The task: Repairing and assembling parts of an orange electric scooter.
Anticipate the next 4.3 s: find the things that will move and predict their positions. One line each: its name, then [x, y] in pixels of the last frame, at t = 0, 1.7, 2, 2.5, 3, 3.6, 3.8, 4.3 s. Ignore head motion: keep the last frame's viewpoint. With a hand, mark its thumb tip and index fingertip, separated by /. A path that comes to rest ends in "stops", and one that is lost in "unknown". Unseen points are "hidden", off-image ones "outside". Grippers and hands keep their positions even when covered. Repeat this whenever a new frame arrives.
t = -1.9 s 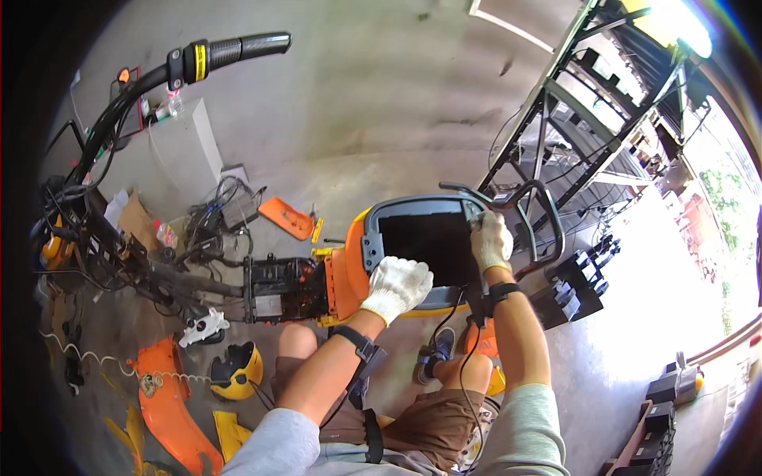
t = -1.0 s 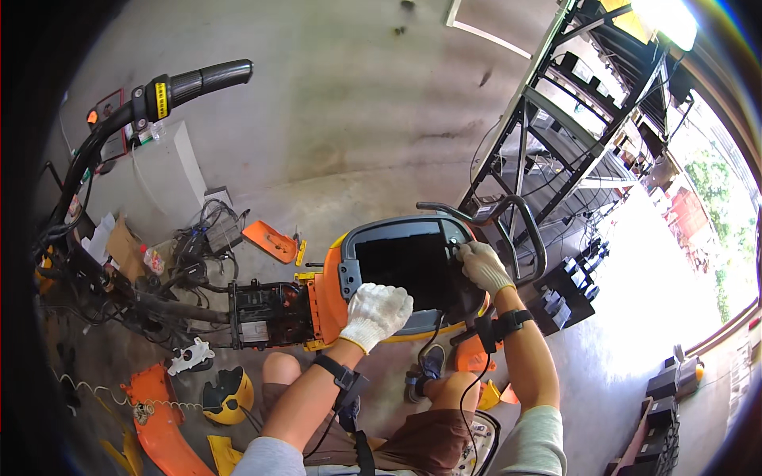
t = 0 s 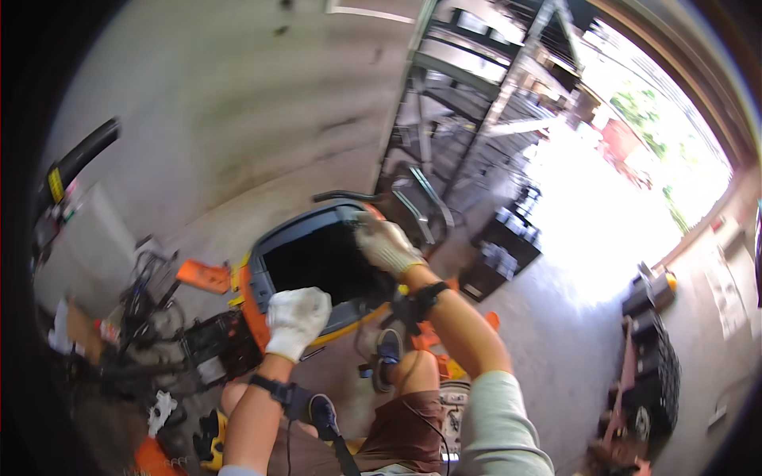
small metal wrench: hidden [383, 231] [371, 227] [366, 230] [325, 230] hidden hidden hidden
left hand: [323, 295]/[316, 307] [326, 295]/[318, 308] [327, 295]/[317, 309] [328, 296]/[320, 310] [333, 302]/[327, 304] [341, 282]/[334, 284] [339, 280]/[333, 282] [332, 293]/[330, 298]
right hand: [363, 238]/[364, 225] [386, 235]/[388, 240] [377, 228]/[383, 230] [373, 229]/[379, 247] [330, 223]/[322, 224] [365, 215]/[371, 209] [363, 217]/[372, 210] [373, 218]/[377, 207]

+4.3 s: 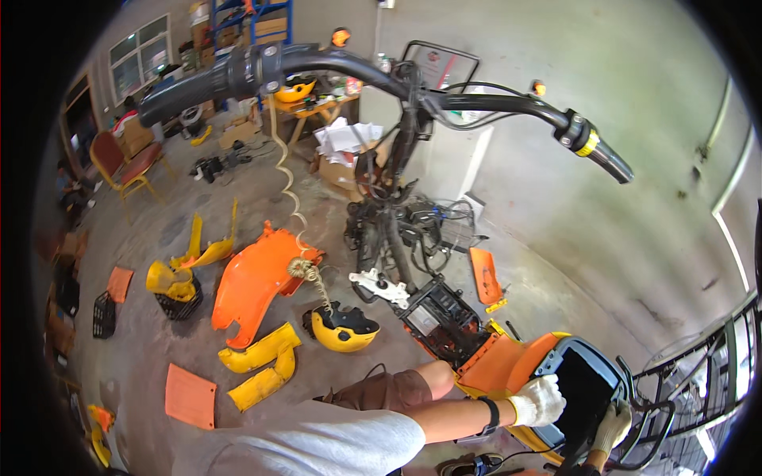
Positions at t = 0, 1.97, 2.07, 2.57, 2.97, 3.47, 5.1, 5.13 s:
small metal wrench: hidden [545, 457] [553, 451] [607, 415] [610, 405] stops
left hand: [551, 411]/[544, 410] [553, 399]/[564, 385] [555, 384]/[562, 375] [548, 382]/[546, 382] [548, 384]/[545, 384] [548, 381]/[551, 381] [548, 385]/[545, 385] [548, 385]/[545, 386]
right hand: [614, 405]/[622, 402] [538, 468]/[539, 456] [549, 460]/[550, 450] [598, 431]/[607, 421] [607, 415]/[613, 407] [606, 412]/[610, 405] [610, 417]/[614, 412] [610, 416]/[615, 410]

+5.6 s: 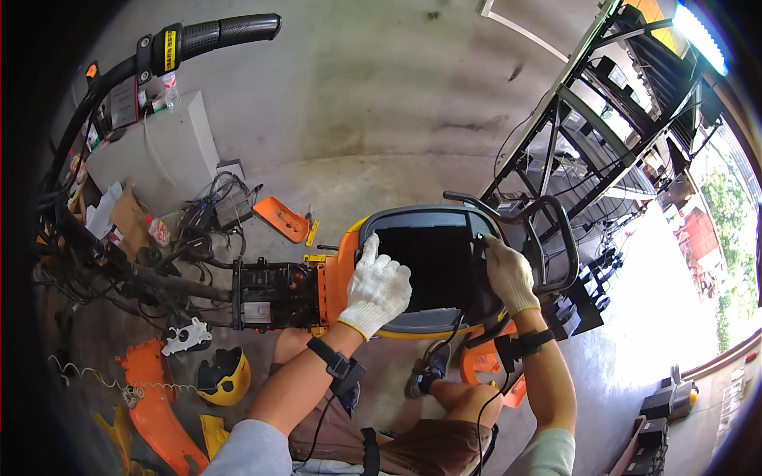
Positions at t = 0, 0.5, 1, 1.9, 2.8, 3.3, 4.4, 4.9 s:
small metal wrench: [486, 239] [467, 235] [489, 237] hidden [478, 237] [482, 246] [492, 246] hidden
right hand: [490, 248]/[490, 238] [458, 226]/[454, 228] [501, 252]/[499, 239] [431, 248]/[450, 246] [487, 249]/[486, 236] [489, 250]/[482, 263] [503, 251]/[493, 262] [488, 265]/[491, 256]

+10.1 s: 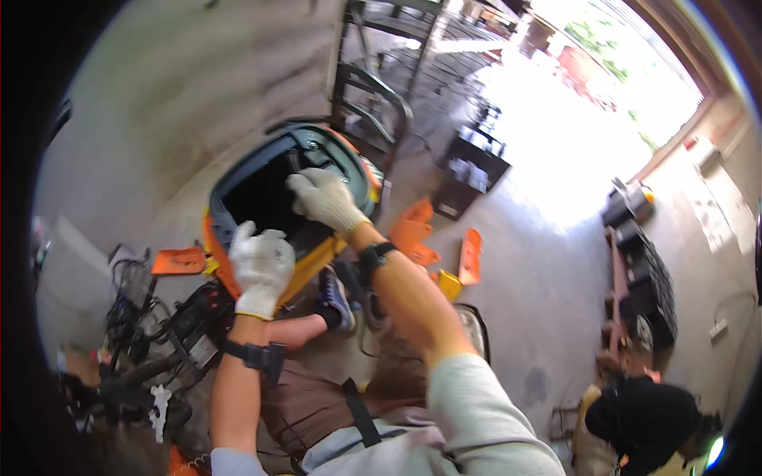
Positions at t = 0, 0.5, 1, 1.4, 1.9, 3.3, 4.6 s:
small metal wrench: [295, 164] [334, 141] [322, 148] [328, 144] hidden hidden [322, 159]
left hand: [279, 240]/[278, 236] [288, 238]/[283, 246] [289, 239]/[284, 244] [289, 239]/[284, 245] [301, 230]/[300, 235] [313, 220]/[308, 224] [287, 233]/[286, 243]
right hand: [296, 179]/[296, 187] [350, 149]/[346, 137] [335, 153]/[328, 145] [338, 152]/[333, 144] [345, 148]/[342, 134] [299, 154]/[294, 158] [328, 164]/[318, 182]

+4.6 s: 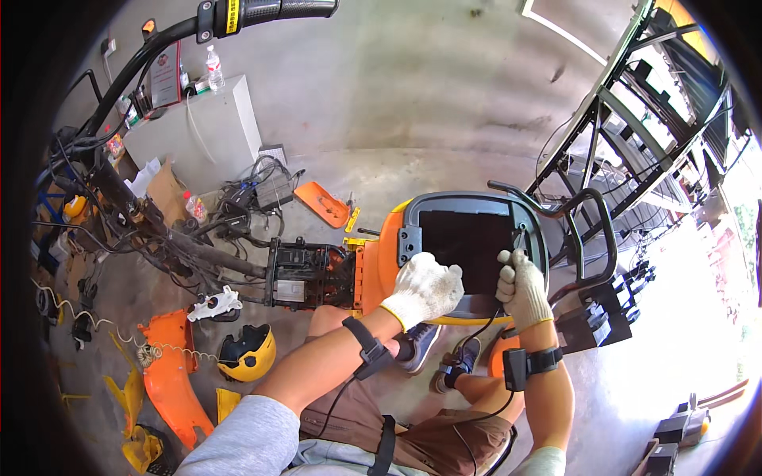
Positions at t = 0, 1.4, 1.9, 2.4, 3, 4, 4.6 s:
small metal wrench: [518, 242] [525, 231] [520, 218] [514, 205] [501, 215] [514, 220] [511, 219]
left hand: [451, 280]/[443, 285] [453, 282]/[445, 287] [451, 282]/[439, 283] [440, 272]/[440, 268] [444, 274]/[444, 270] [449, 285]/[450, 280] [449, 280]/[448, 277]
right hand: [519, 249]/[502, 257] [534, 243]/[532, 232] [494, 224]/[485, 222] [513, 218]/[514, 217] [505, 229]/[508, 220] [519, 232]/[520, 221] [514, 230]/[520, 226]

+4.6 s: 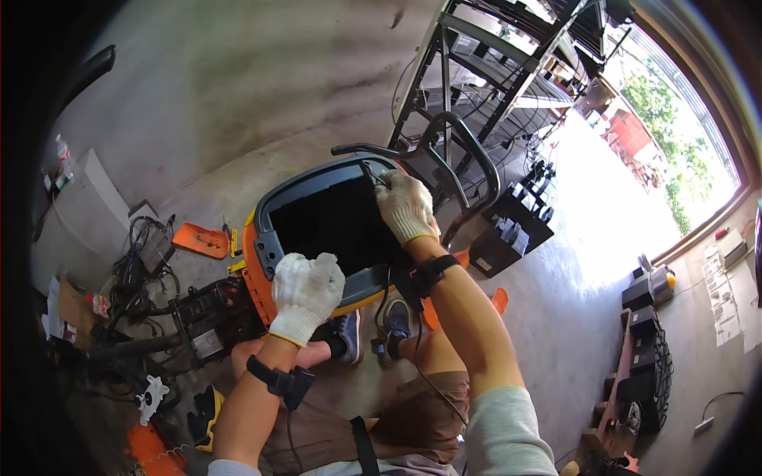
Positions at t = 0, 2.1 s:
right hand: [379, 187]/[384, 180] [305, 214]/[317, 193]

